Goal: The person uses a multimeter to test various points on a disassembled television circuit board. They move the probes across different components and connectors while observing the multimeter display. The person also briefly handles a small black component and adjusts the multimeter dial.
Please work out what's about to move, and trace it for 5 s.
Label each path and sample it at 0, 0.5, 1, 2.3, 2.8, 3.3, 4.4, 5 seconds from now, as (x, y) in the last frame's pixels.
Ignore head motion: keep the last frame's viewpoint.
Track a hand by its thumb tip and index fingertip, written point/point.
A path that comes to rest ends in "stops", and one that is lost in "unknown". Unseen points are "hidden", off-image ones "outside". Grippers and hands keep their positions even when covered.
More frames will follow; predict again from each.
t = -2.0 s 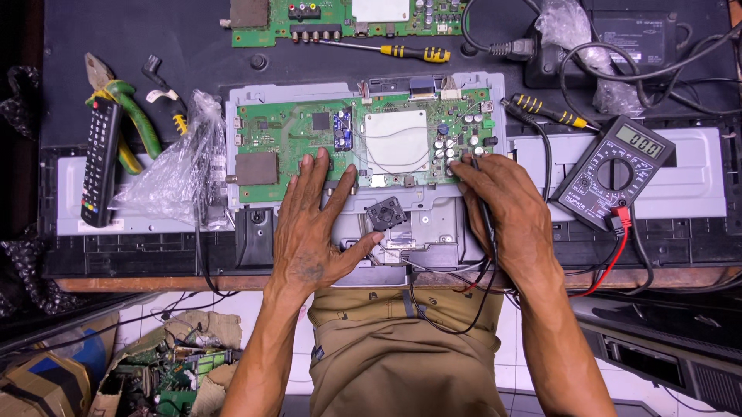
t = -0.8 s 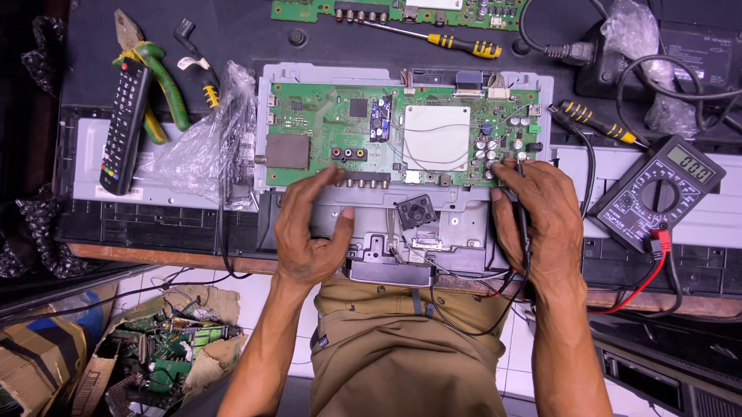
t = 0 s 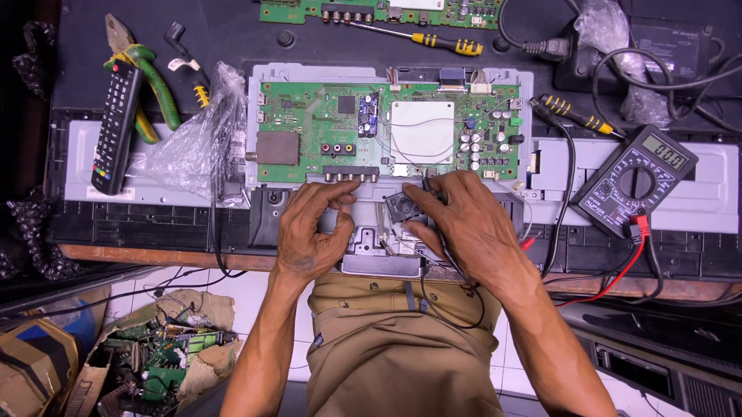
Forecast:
small black square button module: (401, 206) (415, 206) (416, 213) (409, 194) (418, 203) (420, 211) (404, 201) (403, 200)
black multimeter probe: (439, 218) (460, 219) (464, 224) (531, 224) (510, 252) (479, 232) (540, 177) (535, 171)
black DC power plug with cable: (543, 112) (543, 112) (543, 112) (543, 112) (543, 112) (543, 112) (529, 143) (525, 140)
left hand: (343, 208)/(359, 183) (393, 205)/(397, 180) (406, 205)/(410, 204) (395, 186)/(416, 170) (407, 198)/(422, 184) (422, 220)/(430, 202) (413, 204)/(405, 199) (413, 203)/(404, 198)
right hand: (407, 220)/(406, 192) (420, 219)/(425, 191) (424, 228)/(428, 196) (511, 192)/(505, 178) (484, 215)/(475, 205) (445, 214)/(437, 197) (546, 155)/(538, 139) (542, 153)/(534, 136)

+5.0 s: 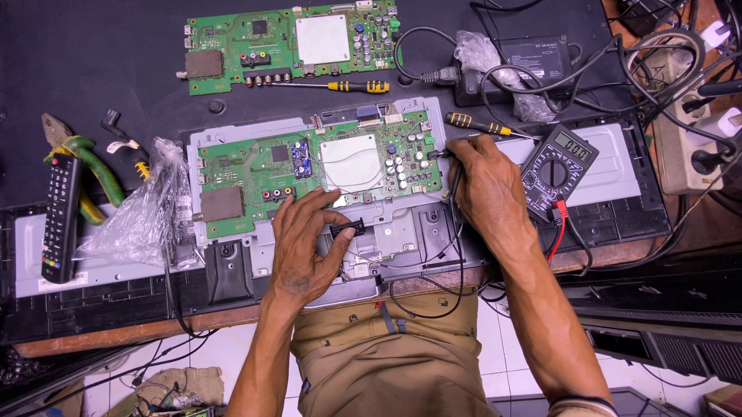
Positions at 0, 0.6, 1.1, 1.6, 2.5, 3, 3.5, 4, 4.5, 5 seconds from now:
black digital multimeter: (555, 171) (555, 171) (555, 171) (549, 166) (511, 160) (519, 162) stops
black multimeter probe: (456, 180) (450, 170) (444, 167) (535, 200) (525, 201) (493, 267) (540, 293) (618, 291) (579, 281) (625, 275)
left hand: (352, 229)/(345, 226) (351, 227)/(346, 224) (352, 227)/(346, 225) (349, 230)/(347, 224) (348, 234)/(340, 227) (346, 232)/(339, 226) (415, 303)/(433, 294) (457, 294)/(471, 283) (505, 292)/(508, 285) (539, 296)/(522, 293)
right hand: (457, 163)/(447, 150) (430, 156)/(442, 149) (429, 153)/(440, 151) (515, 179)/(547, 152) (504, 177)/(510, 141) (447, 231)/(427, 226) (496, 265)/(483, 257) (581, 250)/(574, 243) (555, 267)/(559, 260) (577, 233)/(600, 234)

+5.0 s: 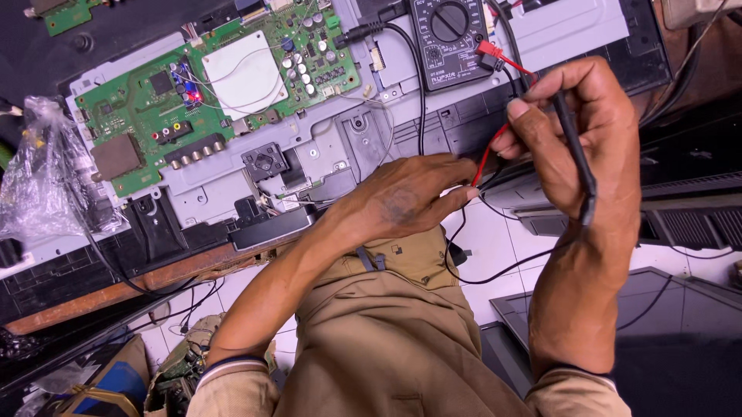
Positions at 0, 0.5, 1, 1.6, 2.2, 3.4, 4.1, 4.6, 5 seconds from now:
black multimeter probe: (573, 145) (567, 131) (561, 126) (494, 97) (489, 95) (294, 160) (206, 143) (167, 134) (140, 150)
red multimeter probe: hidden hidden hidden hidden (171, 140) (246, 144) (302, 77) (330, 0) outside
left hand: (473, 192)/(462, 192) (424, 173)/(434, 163) (388, 186)/(386, 138) (332, 263)/(323, 160) (355, 275)/(336, 162) (264, 249)/(277, 205) (224, 152)/(192, 177) (186, 133)/(173, 103) (153, 132)/(170, 111)
right hand: (511, 101)/(540, 96) (547, 58)/(585, 48) (552, 32)/(517, 47) (427, 83)/(497, 45) (473, 20)/(481, 10) (251, 154)/(259, 101) (317, 125)/(279, 103) outside outside

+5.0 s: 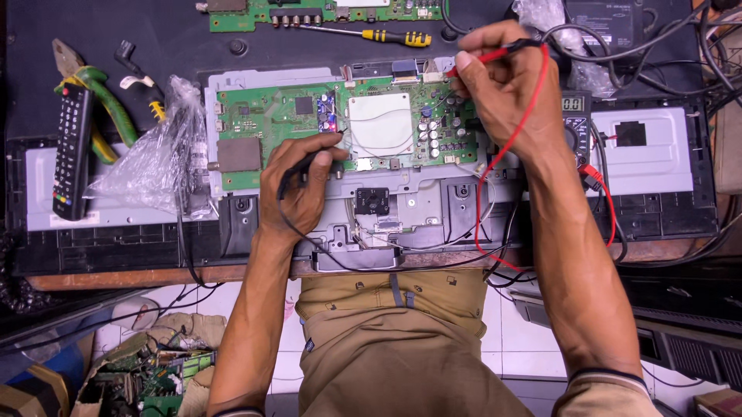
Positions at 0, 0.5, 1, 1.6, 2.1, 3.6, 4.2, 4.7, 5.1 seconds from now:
black multimeter probe: (304, 163) (295, 171) (265, 151) (267, 151) (270, 152) (333, 203) stops
red multimeter probe: (489, 57) (506, 76) (496, 99) (402, 179) (407, 179) stops
left hand: (326, 154)/(337, 139) (316, 155)/(331, 150) (270, 148)/(289, 136) (269, 147)/(289, 136) (272, 149)/(292, 137) (364, 193)/(349, 199) stops
right hand: (459, 56)/(464, 51) (501, 84)/(465, 63) (480, 130)/(447, 113) (375, 218)/(365, 189) (380, 210)/(364, 194) (379, 212)/(373, 196) (382, 211)/(375, 195) stops

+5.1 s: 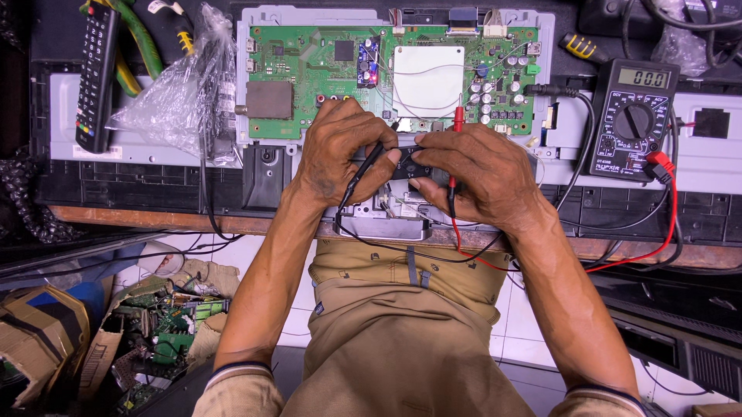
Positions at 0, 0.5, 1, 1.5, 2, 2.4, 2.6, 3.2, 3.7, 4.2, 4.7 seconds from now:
small black square button module: (410, 162) (411, 162) (410, 162) (411, 162) (411, 161) (426, 158) (423, 168) stops
black multimeter probe: (371, 158) (372, 156) (371, 156) (371, 156) (373, 155) (404, 108) (421, 76) (430, 39) (423, 76) (422, 88) (424, 94)
red multimeter probe: (456, 147) (456, 146) (455, 146) (455, 146) (459, 145) (478, 135) (542, 62) outside (576, 30) (579, 26) (569, 31)
left hand: (403, 150)/(387, 156) (405, 150)/(386, 157) (404, 149)/(386, 156) (404, 148)/(386, 157) (407, 149)/(393, 153) (412, 116)/(433, 89) (443, 73)/(467, 41) (447, 35)/(460, 32) (436, 75)/(457, 78) (435, 89)/(451, 96) (445, 99)/(440, 100)
right hand: (419, 176)/(419, 162) (417, 176)/(419, 161) (419, 175)/(420, 160) (418, 176)/(418, 161) (418, 177)/(420, 159) (445, 164)/(441, 141) (515, 98)/(498, 65) outside (564, 16)/(548, 24) (568, 19)/(552, 22) (554, 30)/(541, 25)

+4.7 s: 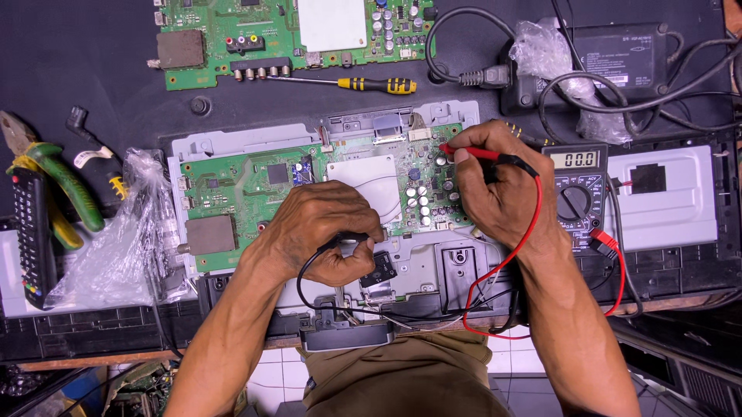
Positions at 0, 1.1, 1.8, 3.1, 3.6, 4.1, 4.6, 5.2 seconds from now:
red multimeter probe: (480, 153) (463, 168) (462, 161) (462, 147) (462, 146) (462, 148) (464, 149) (477, 141)
left hand: (373, 238)/(368, 239) (372, 239)/(369, 239) (372, 241)/(372, 241) (377, 238)/(354, 248) (375, 240)/(352, 247) (375, 239)/(355, 247) (380, 240)/(368, 246) (379, 238)/(367, 247)
right hand: (466, 153)/(453, 148) (440, 164)/(438, 169) (437, 158)/(434, 155) (440, 152)/(441, 148) (441, 148)/(442, 148) (440, 147)/(441, 147) (441, 147)/(441, 150) (454, 144)/(451, 142)

